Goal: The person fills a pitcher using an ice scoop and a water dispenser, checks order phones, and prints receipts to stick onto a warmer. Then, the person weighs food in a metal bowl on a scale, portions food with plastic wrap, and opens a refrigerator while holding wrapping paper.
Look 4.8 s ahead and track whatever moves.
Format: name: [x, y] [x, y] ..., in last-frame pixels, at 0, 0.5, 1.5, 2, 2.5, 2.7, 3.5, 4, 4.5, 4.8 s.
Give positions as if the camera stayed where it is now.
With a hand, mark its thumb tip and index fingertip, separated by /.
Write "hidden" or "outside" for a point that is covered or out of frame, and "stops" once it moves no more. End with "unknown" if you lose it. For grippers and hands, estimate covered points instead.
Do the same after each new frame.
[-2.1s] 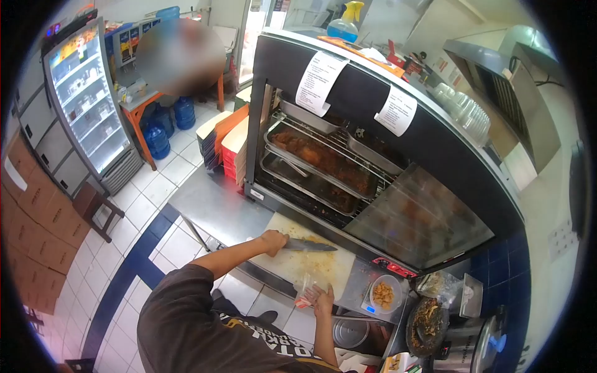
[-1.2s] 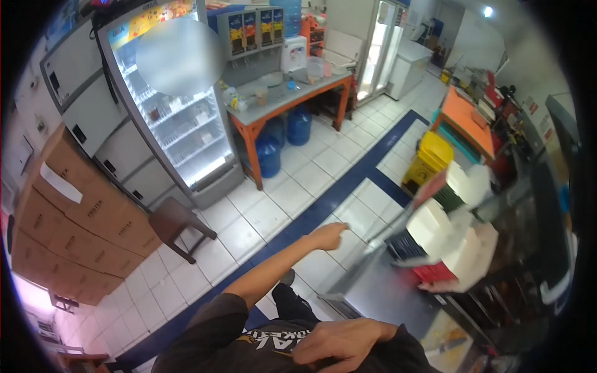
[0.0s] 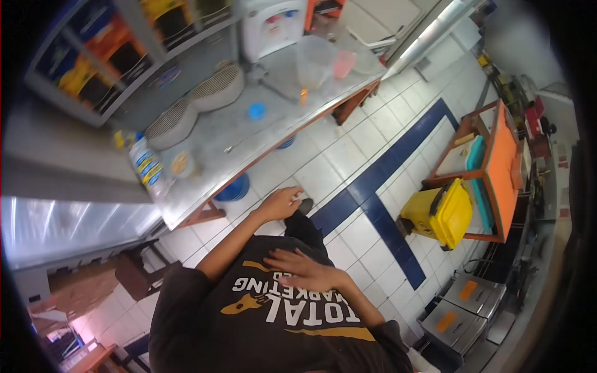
pink plastic mug: [343, 64] [343, 64] [358, 53] [370, 34] [373, 38] [373, 36] [370, 37] [370, 35] [373, 32] [375, 30]
metal ice scoop: hidden hidden [355, 54] [332, 25] [355, 39] [345, 39] [349, 53] [352, 59] [354, 52] [356, 45]
left hand: [300, 200]/[301, 194] [362, 98]/[360, 84] [370, 44]/[359, 42] [380, 25]/[368, 24] [382, 25]/[372, 31] [382, 23]/[372, 30] [378, 23]/[369, 32] [379, 22]/[370, 28] [382, 20]/[374, 25] [384, 18]/[377, 23]
right hand: [281, 286]/[269, 259] [374, 131]/[378, 125] [356, 48]/[357, 49] [339, 26]/[336, 24] [357, 39]/[358, 34] [350, 36]/[349, 35] [357, 51]/[351, 49] [354, 53]/[349, 55] [357, 48]/[357, 51] [359, 43]/[362, 44]

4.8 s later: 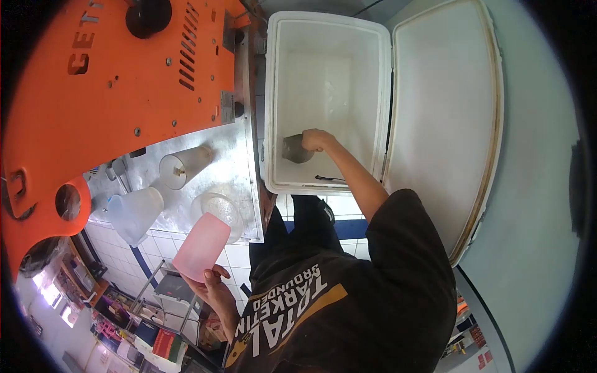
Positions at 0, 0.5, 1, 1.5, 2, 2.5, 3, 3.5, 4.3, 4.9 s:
pink plastic mug: [201, 247] [206, 244] [237, 213] [292, 179] [209, 226] [76, 213] [115, 158] [117, 157] [126, 153] [123, 154]
metal ice scoop: [298, 148] [302, 148] [308, 142] [338, 191] [342, 153] hidden hidden hidden hidden hidden
left hand: [203, 269]/[194, 257] [208, 267]/[195, 254] [239, 228]/[210, 210] [291, 195]/[286, 167] [198, 227]/[192, 215] [70, 218]/[70, 218] [109, 160]/[108, 160] [114, 161]/[112, 158] [119, 158]/[118, 154] [116, 158]/[115, 154]
right hand: [311, 145]/[314, 149] [321, 145]/[312, 143] [325, 144]/[315, 137] [367, 186]/[364, 172] [357, 159]/[361, 154] [107, 204]/[111, 199] [102, 167]/[112, 169] stops

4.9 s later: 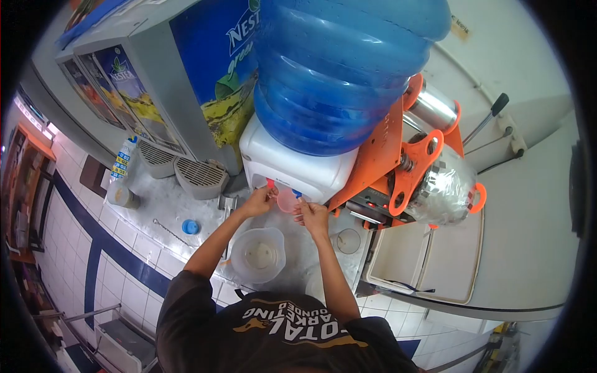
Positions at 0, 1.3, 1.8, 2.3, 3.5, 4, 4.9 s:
pink plastic mug: [287, 200] [287, 200] [250, 208] [257, 265] outside outside outside
left hand: [273, 198]/[275, 194] [274, 198]/[274, 196] [234, 208]/[236, 209] [204, 279]/[206, 273] unknown
right hand: [300, 197]/[295, 206] [301, 199]/[297, 209] [319, 235]/[313, 237] [325, 256]/[317, 253] [339, 265]/[330, 261] stops

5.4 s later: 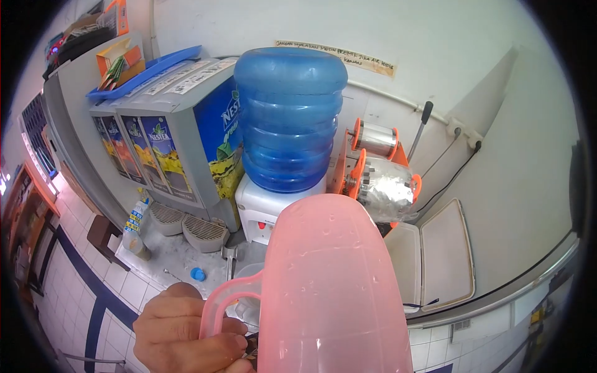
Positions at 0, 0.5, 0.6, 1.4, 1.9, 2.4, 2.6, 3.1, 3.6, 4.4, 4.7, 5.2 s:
pink plastic mug: [331, 289] [275, 297] [270, 302] [318, 316] [316, 288] [316, 298] [305, 279] hidden hidden hidden hidden hidden
left hand: [258, 371]/[246, 366] [216, 372]/outside outside outside [256, 317]/[241, 302] [292, 307]/[291, 293] [280, 339]/[276, 323] outside/[112, 365] [49, 324]/[50, 322] unknown
right hand: [323, 274]/[317, 274] [310, 271]/[305, 273] [309, 271]/[304, 272] [317, 272]/[311, 273] [321, 282]/[318, 277] [306, 310]/[314, 280] [295, 286]/[307, 265] [297, 276]/[309, 267] [132, 252]/[138, 250] [44, 303]/[45, 302] [58, 274]/[59, 274] unknown

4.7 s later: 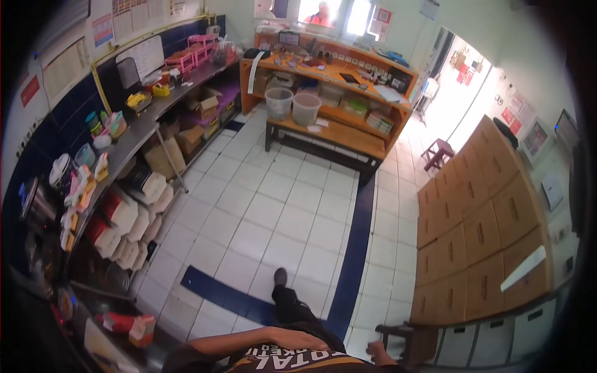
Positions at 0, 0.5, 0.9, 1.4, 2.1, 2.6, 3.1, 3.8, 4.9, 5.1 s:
left hand: [321, 344]/[325, 349] [259, 163]/[264, 175] [250, 88]/[255, 97] [247, 60]/[251, 64] [257, 46]/[259, 49] [261, 45]/[263, 47] [261, 46]/[262, 48] [234, 35]/[234, 35] [247, 36]/[248, 36] [253, 40]/[254, 40]
right hand: [366, 345]/[366, 347] [273, 154]/[273, 157] [272, 130]/[274, 133] [264, 67]/[264, 66] [280, 39]/[281, 37] [281, 46]/[282, 43] [277, 45]/[278, 43] [236, 45]/[235, 44] [263, 50]/[266, 50] [275, 45]/[277, 43]

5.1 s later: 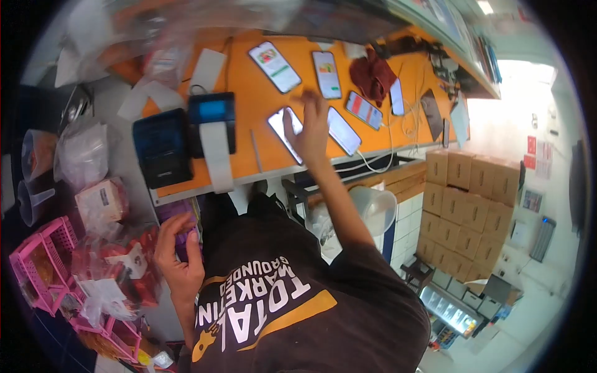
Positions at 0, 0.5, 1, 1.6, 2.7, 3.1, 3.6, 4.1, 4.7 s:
long paper receipt strip: [216, 157] [216, 157] [216, 157] [207, 162] [314, 209] [395, 308] [379, 353] [384, 364] outside
left hand: [193, 234]/[190, 219] [281, 248]/[281, 236] [241, 212]/[229, 199] [221, 186]/[221, 181] [256, 169]/[222, 148] [404, 315]/[396, 324] [406, 360]/[402, 359] [404, 372]/outside outside
right hand: [288, 109]/[297, 98] [338, 68]/[344, 57] [256, 169]/[258, 157] [228, 173]/[230, 161] [333, 212]/[334, 200] [393, 340]/[398, 336] [359, 365]/[364, 364] [369, 367]/[373, 366] outside

